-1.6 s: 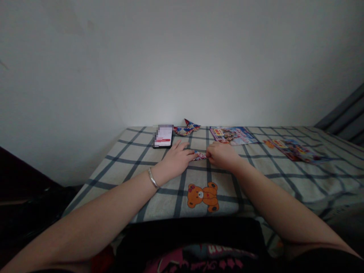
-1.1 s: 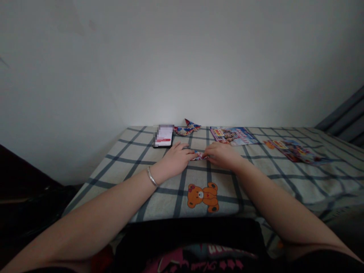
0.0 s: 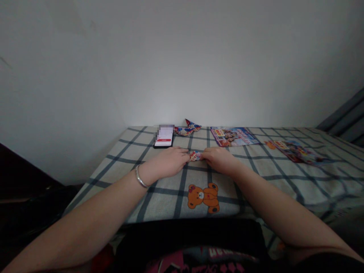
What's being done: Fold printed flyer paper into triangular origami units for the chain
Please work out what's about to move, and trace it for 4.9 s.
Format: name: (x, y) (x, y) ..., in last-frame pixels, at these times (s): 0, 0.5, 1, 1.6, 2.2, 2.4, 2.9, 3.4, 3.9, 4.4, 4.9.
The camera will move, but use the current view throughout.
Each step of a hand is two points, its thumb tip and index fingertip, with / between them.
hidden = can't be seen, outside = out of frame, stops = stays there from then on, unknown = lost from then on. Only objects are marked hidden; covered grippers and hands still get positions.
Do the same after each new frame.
left hand: (185, 162)/(190, 163) (185, 162)/(188, 165) (187, 162)/(191, 158) (190, 154)/(193, 149) (192, 152)/(194, 147) (192, 154)/(195, 146) (192, 154)/(195, 145) (191, 154)/(196, 147) (193, 158)/(198, 153) (190, 162)/(199, 161) (189, 161)/(196, 163)
right hand: (206, 159)/(202, 161) (207, 159)/(202, 160) (201, 159)/(200, 157) (199, 157)/(196, 154) (196, 158)/(193, 156) (197, 157)/(194, 153) (199, 156)/(196, 149) (201, 153)/(199, 150) (203, 155)/(201, 155) (204, 158)/(200, 159) (197, 163)/(199, 156)

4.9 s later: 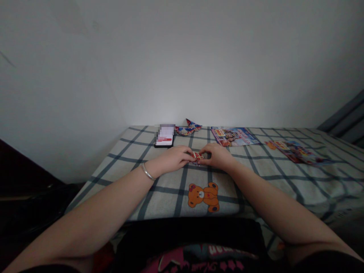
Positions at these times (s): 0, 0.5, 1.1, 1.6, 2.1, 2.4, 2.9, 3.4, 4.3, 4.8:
left hand: (189, 161)/(197, 163) (192, 158)/(194, 151) (194, 153)/(195, 151) (195, 153)/(193, 156) (195, 159)/(189, 159) (193, 158)/(189, 159) (194, 156)/(190, 158) (192, 155)/(187, 157) (192, 154)/(189, 156) (195, 154)/(193, 155)
right hand: (198, 162)/(200, 156) (196, 164)/(198, 155) (196, 160)/(199, 155) (195, 155)/(197, 156) (198, 153)/(199, 155) (196, 155)/(198, 155) (196, 158)/(199, 161) (197, 156)/(202, 159) stops

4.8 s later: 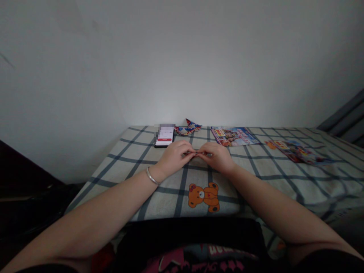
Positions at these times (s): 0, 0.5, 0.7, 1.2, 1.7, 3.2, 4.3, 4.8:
colorful folded origami paper: (197, 153) (195, 154) (194, 154) (195, 156) (197, 156) (198, 158) (201, 158) (205, 160)
left hand: (195, 154)/(193, 155) (191, 152)/(192, 153) (187, 151)/(189, 152) (187, 153)/(191, 153) (188, 152)/(187, 153) (193, 157)/(192, 156) (197, 161)/(195, 161) (197, 166)/(204, 167)
right hand: (197, 155)/(197, 155) (199, 153)/(198, 154) (200, 152)/(199, 153) (201, 153)/(199, 152) (207, 153)/(202, 152) (203, 159)/(202, 160) (205, 159)/(202, 159) (211, 157)/(203, 163)

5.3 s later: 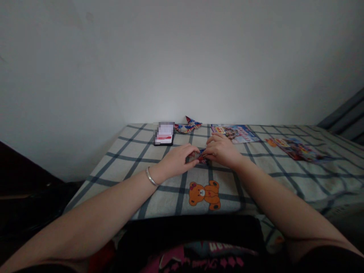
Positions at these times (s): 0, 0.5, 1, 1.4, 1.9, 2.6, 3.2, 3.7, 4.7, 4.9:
colorful folded origami paper: (202, 155) (198, 149) (196, 149) (197, 151) (197, 153) (196, 152) (199, 152) stops
left hand: (196, 161)/(199, 155) (197, 155)/(195, 150) (193, 153)/(194, 143) (193, 156)/(195, 144) (192, 157)/(195, 144) (188, 154)/(193, 143) (189, 154)/(199, 147) (193, 158)/(192, 153) (190, 154)/(193, 150) (191, 156)/(195, 157)
right hand: (204, 156)/(202, 157) (201, 150)/(201, 151) (199, 150)/(198, 150) (200, 151)/(200, 152) (198, 152)/(199, 154) (201, 151)/(201, 153) (201, 156)/(201, 151) (203, 160)/(202, 150) (202, 155)/(203, 153) (201, 155)/(202, 154)

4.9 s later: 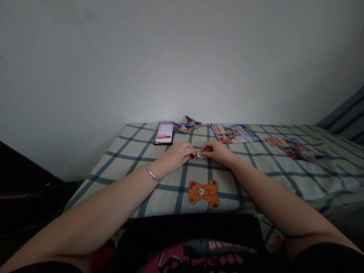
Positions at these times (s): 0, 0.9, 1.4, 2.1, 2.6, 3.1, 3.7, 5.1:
right hand: (201, 155)/(202, 154) (199, 157)/(198, 157) (198, 158)/(197, 156) (202, 149)/(203, 153) (205, 153)/(199, 155) (204, 160)/(195, 159) (202, 158)/(197, 160) (204, 158)/(198, 161)

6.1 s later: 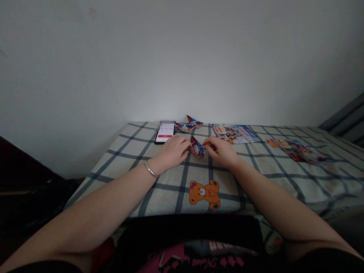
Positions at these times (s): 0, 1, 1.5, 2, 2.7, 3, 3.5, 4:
colorful folded origami paper: (197, 149) (213, 129) (205, 124) stops
right hand: (205, 148)/(203, 147) (216, 130)/(218, 132) (209, 127)/(210, 127) (218, 131)/(222, 124) (219, 144)/(224, 134) (226, 137)/(228, 139) (221, 142)/(225, 142) (222, 145)/(225, 147)

